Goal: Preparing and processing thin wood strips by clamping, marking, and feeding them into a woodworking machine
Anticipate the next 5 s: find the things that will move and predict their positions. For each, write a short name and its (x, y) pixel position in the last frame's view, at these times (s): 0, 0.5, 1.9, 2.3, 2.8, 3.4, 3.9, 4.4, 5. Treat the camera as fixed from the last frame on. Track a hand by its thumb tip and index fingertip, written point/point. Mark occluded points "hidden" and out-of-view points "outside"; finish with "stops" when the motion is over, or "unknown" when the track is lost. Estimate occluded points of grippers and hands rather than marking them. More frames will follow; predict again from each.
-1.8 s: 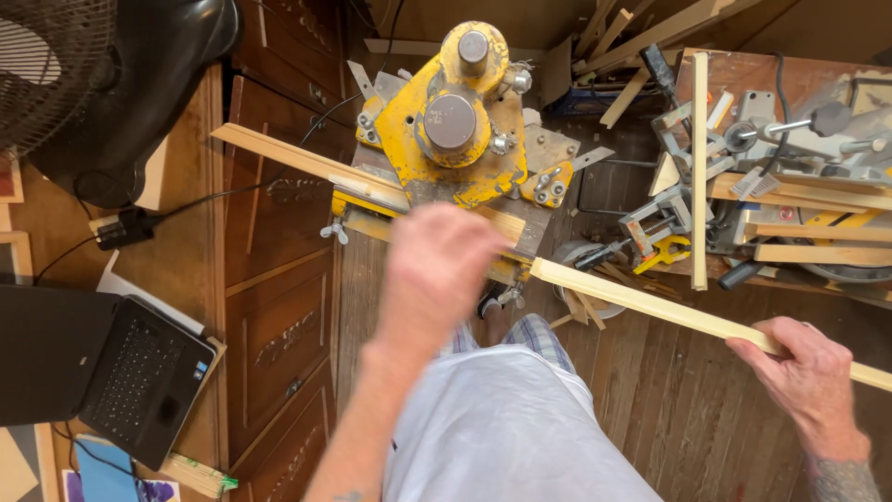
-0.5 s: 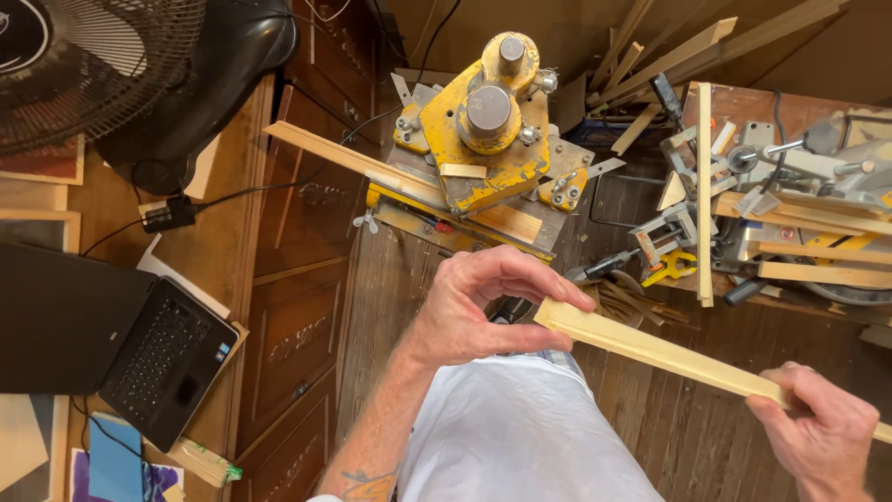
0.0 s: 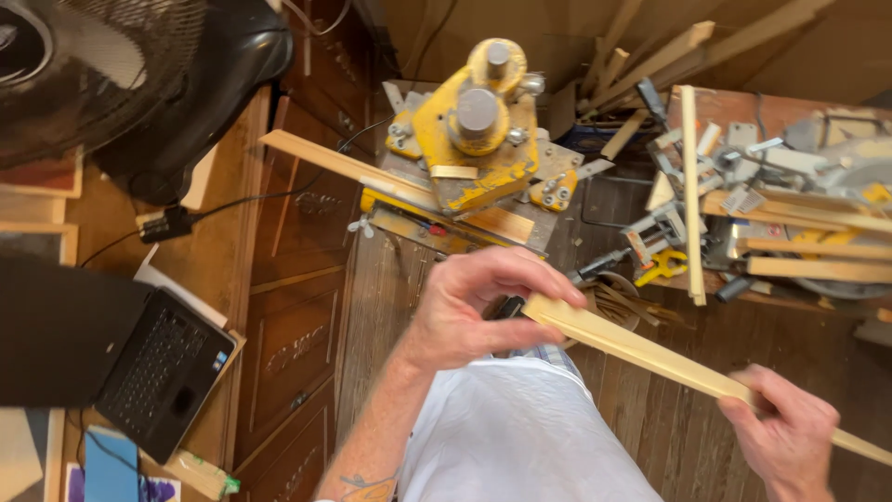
long thin wood strip: (708, 379) (663, 329) (639, 323) (638, 321) (649, 340) (614, 338) (614, 356) (598, 348) (584, 345)
shorter wood strip: (693, 192) (693, 192) (715, 180) (730, 195) (730, 195) (730, 199) (714, 178) (706, 175) (727, 242)
left hand: (558, 338)/(560, 296) (599, 253)/(602, 202) (583, 246)/(596, 230) (578, 244)/(593, 227) (573, 242)/(587, 225) (548, 260)/(558, 241) (540, 270)/(551, 249) (540, 267)/(555, 250) (517, 265)/(540, 263)
right hand: (723, 401)/(732, 391) (645, 334)/(656, 354) (688, 272)/(697, 265) (679, 299)/(678, 289) (664, 386)/(651, 405) (694, 281)/(711, 270) (687, 243)/(707, 231) (691, 245)/(707, 230) (683, 329)/(689, 321)

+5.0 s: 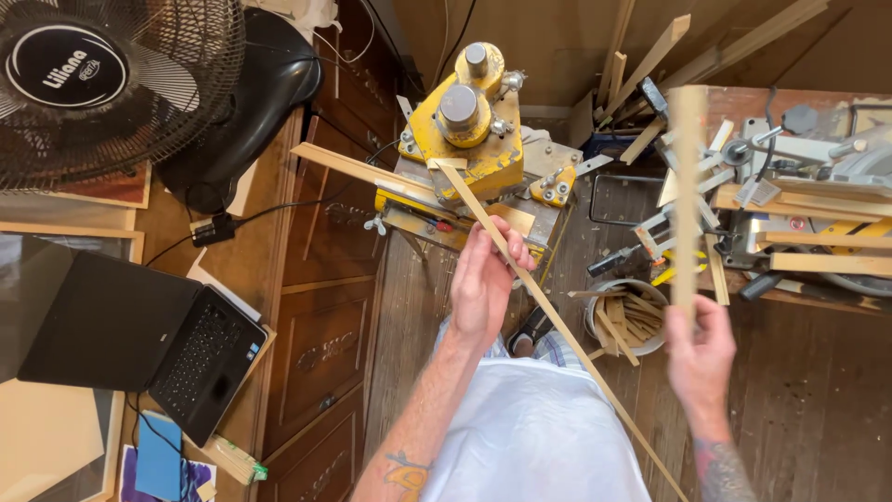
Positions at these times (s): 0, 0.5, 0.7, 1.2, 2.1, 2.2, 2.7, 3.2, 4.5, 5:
long thin wood strip: (548, 307) (544, 312) (541, 318) (535, 349) (458, 295) (453, 295) (493, 325) (509, 355) (518, 372) (520, 371)
shorter wood strip: (686, 209) (572, 236) (551, 241) (633, 291) (403, 341) (398, 335) (437, 374) (439, 402) (430, 394) (431, 389)
left hand: (485, 234)/(506, 233) (483, 239)/(501, 232) (483, 243)/(499, 236) (470, 250)/(494, 253) (405, 289)/(459, 223) (446, 301)/(474, 243) (465, 311)/(499, 251) (421, 312)/(447, 217) (400, 306)/(421, 262) (401, 302)/(465, 270)
right hand: (672, 311)/(680, 304) (609, 325)/(608, 310) (604, 330)/(608, 304) (756, 317)/(761, 293) (466, 337)/(469, 334) (463, 339)/(462, 334) (499, 348)/(528, 312) (521, 371)/(541, 324) (529, 381)/(539, 340) (529, 382)/(540, 341)

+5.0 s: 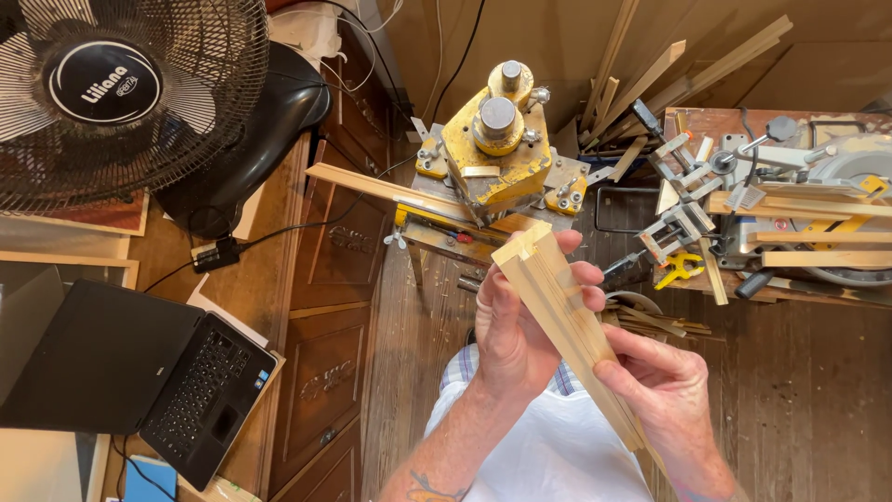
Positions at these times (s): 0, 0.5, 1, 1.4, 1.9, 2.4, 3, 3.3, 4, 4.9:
long thin wood strip: (602, 349) (602, 342) (601, 342) (608, 358) (616, 372) (624, 379) (633, 377) (635, 375) (637, 375) (647, 365)
shorter wood strip: (569, 346) (569, 340) (568, 339) (573, 334) (579, 343) (586, 355) (593, 355) (595, 353) (597, 349) (591, 322)
left hand: (501, 281)/(554, 250) (501, 279)/(549, 247) (499, 278)/(545, 249) (507, 265)/(520, 240) (519, 275)/(525, 253) (524, 285)/(561, 226) (530, 289)/(552, 249) (533, 284)/(558, 243) (535, 283)/(556, 245) (521, 264)/(566, 230)
right hand: (595, 367)/(600, 328) (595, 366)/(602, 327) (592, 362)/(594, 323) (575, 291)/(591, 239) (558, 274)/(551, 254) (545, 275)/(547, 216) (554, 279)/(548, 241) (554, 274)/(547, 234) (570, 270)/(557, 237) (746, 139)/(731, 125)

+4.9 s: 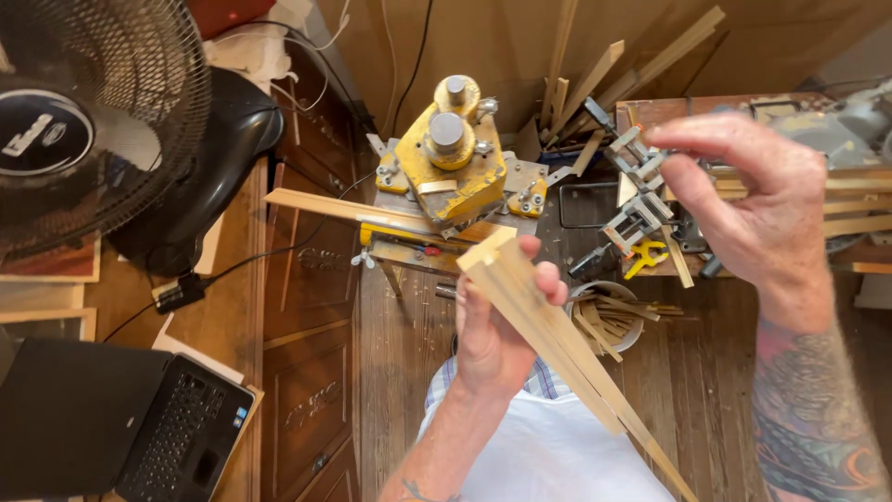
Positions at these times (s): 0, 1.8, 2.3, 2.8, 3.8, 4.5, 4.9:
long thin wood strip: (599, 379) (605, 310) (616, 332) (610, 342) (594, 333) (594, 327) (596, 334)
shorter wood strip: (544, 342) (567, 277) (568, 278) (560, 287) (560, 287) (564, 280) (568, 286)
yellow spring clamp: (645, 257) hidden hidden (699, 442) (626, 16) (554, 106) (554, 114)
left hand: (470, 292)/(513, 251) (501, 196)/(521, 170) (498, 191)/(522, 156) (492, 198)/(536, 158) (497, 195)/(530, 173) (513, 188)/(541, 157) (522, 192)/(549, 158)

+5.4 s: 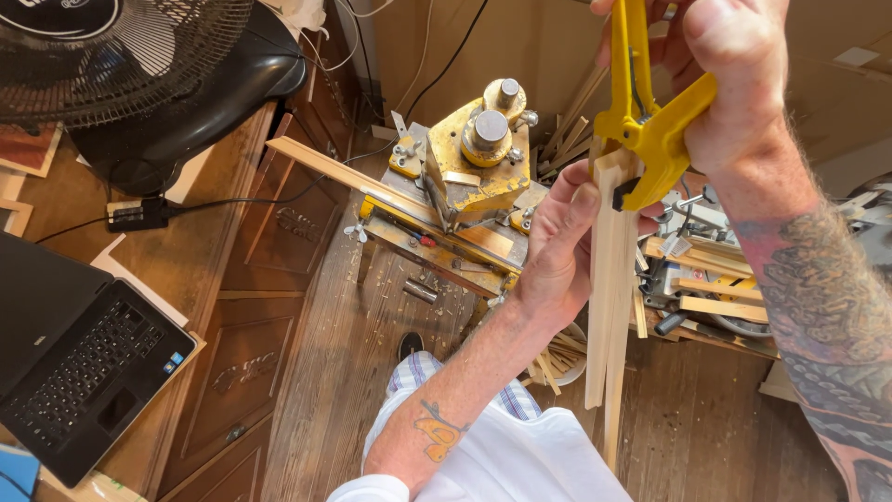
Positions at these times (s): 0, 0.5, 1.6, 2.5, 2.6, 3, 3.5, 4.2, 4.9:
long thin wood strip: (619, 342) (624, 337) (611, 348) (636, 345) (638, 349) (655, 329) (688, 322) (721, 320) (714, 323)
shorter wood strip: (599, 290) (607, 291) (593, 291) (608, 307) (609, 304) (633, 318) (669, 318) (702, 316) (697, 324)
yellow spring clamp: (645, 128) (654, 114) (612, 112) (646, 146) (607, 137) (573, 174) (608, 160) (624, 155) (630, 167)
left hand: (590, 195)/(606, 172) (589, 189)/(602, 164) (572, 182)/(592, 157) (602, 198)/(596, 142) (598, 192)/(587, 151) (598, 196)/(588, 148) (621, 198)/(608, 152) (633, 187)/(614, 152) (596, 202)/(597, 159)
right hand: (673, 23)/(618, 4) (800, 1)/(645, 8) (597, 369)/(599, 342) (609, 310)/(609, 291) (603, 314)/(613, 290) (609, 322)/(634, 310) (632, 284)/(657, 255) (652, 250)/(696, 172) (656, 264)/(720, 200)

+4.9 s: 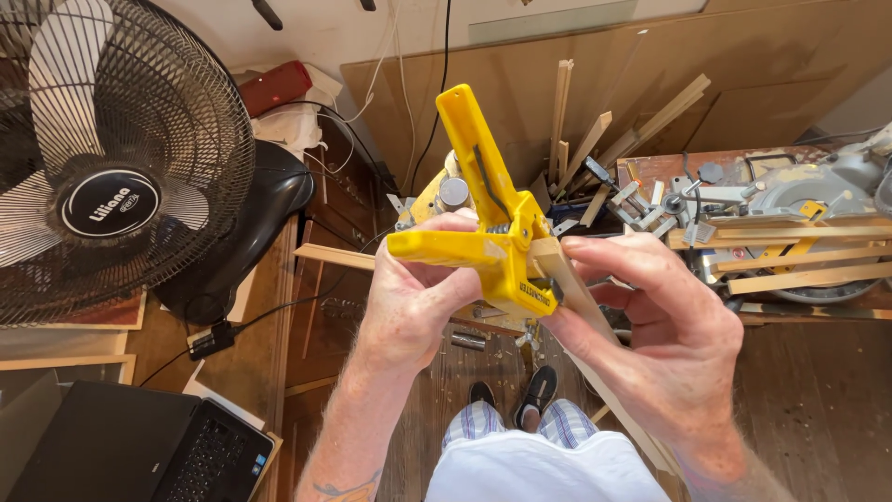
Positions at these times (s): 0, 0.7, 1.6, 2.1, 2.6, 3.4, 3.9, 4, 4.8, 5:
long thin wood strip: (610, 356) (629, 405) (609, 438) (615, 421) (587, 375) (554, 356) (536, 350) (534, 350) (509, 342) (509, 341)
shorter wood strip: (596, 360) (599, 397) (588, 434) (587, 413) (496, 312) (460, 291) (438, 280) (432, 278) (397, 261) (395, 258)
yellow spring clamp: (502, 240) (559, 238) (572, 259) (540, 230) (384, 155) (348, 150) (318, 139) (310, 136) (280, 124) (285, 118)
left hand: (489, 273)/(486, 234) (536, 313)/(555, 224) (539, 341)/(559, 239) (521, 306)/(520, 225) (413, 214)/(431, 179) (361, 208)/(377, 167) (335, 199)/(346, 159) (328, 198)/(335, 155) (550, 394)/(547, 337) (548, 393)/(542, 341)
right hand: (543, 317)/(572, 251) (573, 330)/(599, 260) (567, 381)/(586, 284) (615, 373)/(608, 254) (582, 434)/(607, 396) (569, 416)/(583, 390) (557, 404)/(565, 384) (552, 403)/(560, 383) (543, 393)/(550, 375) (547, 393)/(554, 374)

